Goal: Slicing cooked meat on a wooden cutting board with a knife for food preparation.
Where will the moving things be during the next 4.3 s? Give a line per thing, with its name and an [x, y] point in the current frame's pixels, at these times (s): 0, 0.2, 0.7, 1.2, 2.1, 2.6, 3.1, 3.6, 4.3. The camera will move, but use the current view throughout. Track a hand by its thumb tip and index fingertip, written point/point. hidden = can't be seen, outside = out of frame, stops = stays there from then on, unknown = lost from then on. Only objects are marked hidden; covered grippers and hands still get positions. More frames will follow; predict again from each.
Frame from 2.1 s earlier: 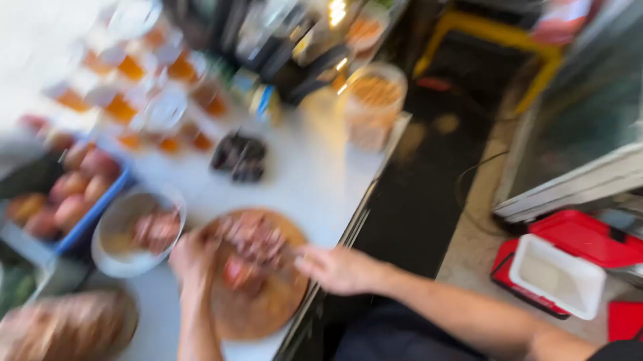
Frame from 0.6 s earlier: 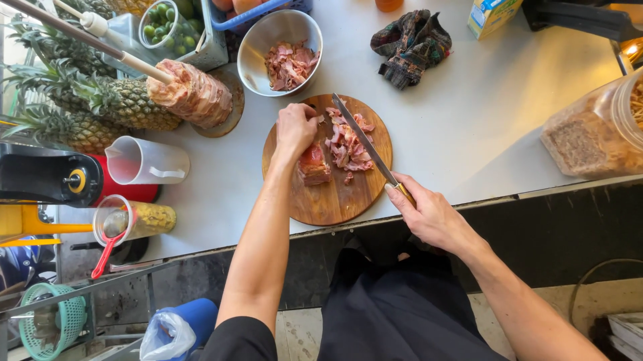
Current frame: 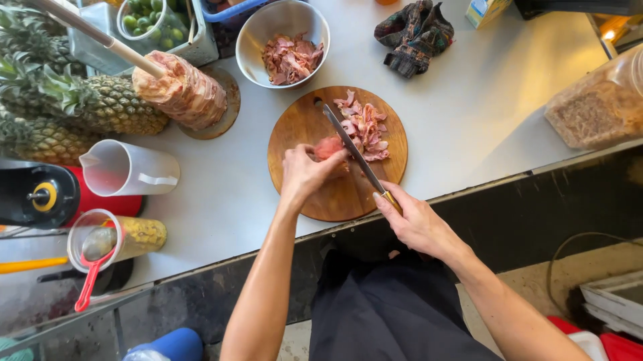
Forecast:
long kitchen knife with yellowish handle: [359, 157] [364, 155] [360, 173] [354, 170] [349, 178] [352, 181] [340, 154] [346, 172] [349, 172]
chunk of cooked meat: [331, 153] [336, 155] [320, 155] [329, 166] [333, 167] [335, 163] [332, 161] [332, 163] [332, 167]
left hand: [345, 157]/[324, 157] [353, 163]/[321, 143] [317, 137]/[310, 145] [328, 155]/[323, 152] [342, 166]/[340, 153] [341, 165]/[338, 153] [338, 164]/[338, 154] [339, 166]/[338, 157] [337, 167]/[334, 157]
right hand: [381, 198]/[377, 186] [382, 202]/[380, 192] [372, 213]/[376, 206] [368, 216]/[370, 198] [365, 229]/[364, 217] [365, 224]/[362, 212] [357, 205]/[354, 196] [362, 225]/[360, 212] [364, 220]/[365, 209]

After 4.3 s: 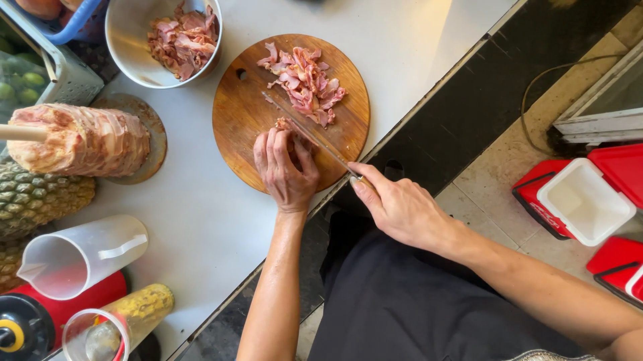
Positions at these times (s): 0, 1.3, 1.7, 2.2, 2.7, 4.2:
long kitchen knife with yellowish handle: [315, 139] [295, 132] [301, 136] [311, 141] [327, 143] [285, 125]
right hand: [358, 184]/[349, 168] [342, 175]/[332, 162] [346, 178]/[336, 167] [357, 186]/[345, 173] [371, 185]/[360, 171] [339, 182]/[325, 163]

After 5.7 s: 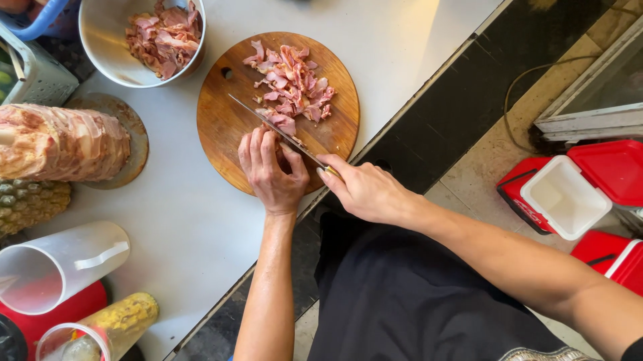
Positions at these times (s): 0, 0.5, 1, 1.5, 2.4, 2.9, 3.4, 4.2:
long kitchen knife with yellowish handle: [284, 135] [307, 155] [321, 134] [279, 130] [284, 139] [267, 123] [285, 140] [288, 144]
left hand: [285, 145]/[278, 133] [284, 144]/[276, 132] [284, 145]/[275, 133] [285, 148]/[280, 135] [278, 133]/[271, 128] [277, 132]/[272, 128] [276, 134]/[273, 134] [273, 137]/[271, 137]
right hand: [334, 180]/[326, 169] [361, 197]/[347, 183] [359, 183]/[349, 164] [328, 174]/[323, 163] [333, 187]/[323, 168] [322, 177]/[309, 159] [335, 186]/[322, 172] [335, 188]/[322, 175]

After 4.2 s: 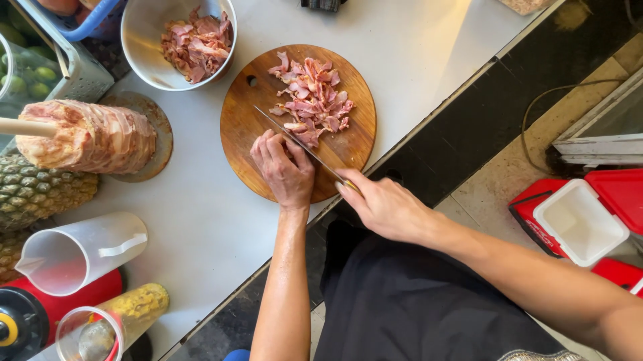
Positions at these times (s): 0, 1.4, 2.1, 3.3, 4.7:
right hand: [347, 190]/[335, 179] [348, 199]/[339, 182] [365, 197]/[353, 182] [348, 188]/[336, 178] [339, 196]/[327, 183]

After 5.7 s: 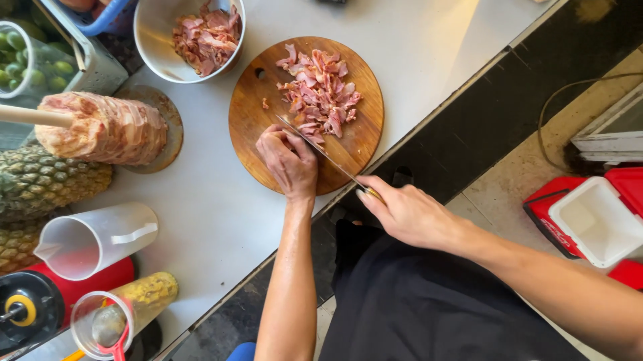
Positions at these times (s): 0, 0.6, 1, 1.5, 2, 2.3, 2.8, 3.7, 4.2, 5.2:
long kitchen knife with yellowish handle: [325, 154] [307, 142] [340, 143] [324, 161] [307, 146] [328, 163] [308, 145] [341, 142] [306, 156] [321, 162]
right hand: [364, 197]/[353, 183] [354, 185]/[343, 175] [367, 180]/[359, 165] [364, 201]/[352, 185] [351, 188]/[340, 174] [368, 201]/[356, 186] [353, 187]/[342, 175] [369, 174]/[361, 161] [354, 201]/[344, 183] [360, 203]/[351, 189]

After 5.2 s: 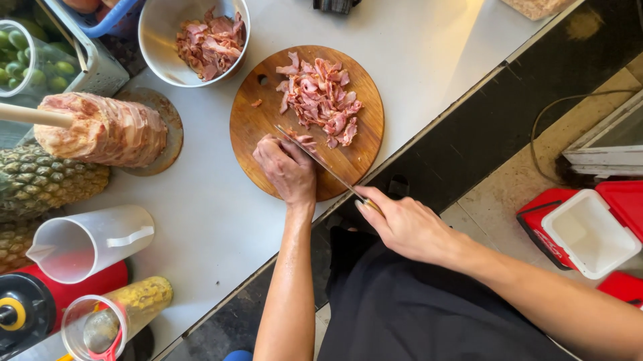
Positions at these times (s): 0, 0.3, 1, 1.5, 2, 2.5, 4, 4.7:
long kitchen knife with yellowish handle: [323, 165] [319, 163] [297, 142] [338, 152] [316, 167] [297, 152] [330, 169] [321, 164]
left hand: [283, 141]/[285, 146] [283, 141]/[285, 146] [285, 140]/[287, 145] [282, 140]/[285, 146] [281, 138]/[283, 145] [284, 142]/[285, 146] [280, 143]/[282, 148] [303, 150]/[283, 141]
right hand: [362, 206]/[352, 193] [359, 204]/[349, 191] [342, 184]/[335, 174] [365, 186]/[355, 171] [355, 209]/[347, 194] [342, 193]/[333, 180] [375, 202]/[366, 193] [367, 205]/[358, 190]

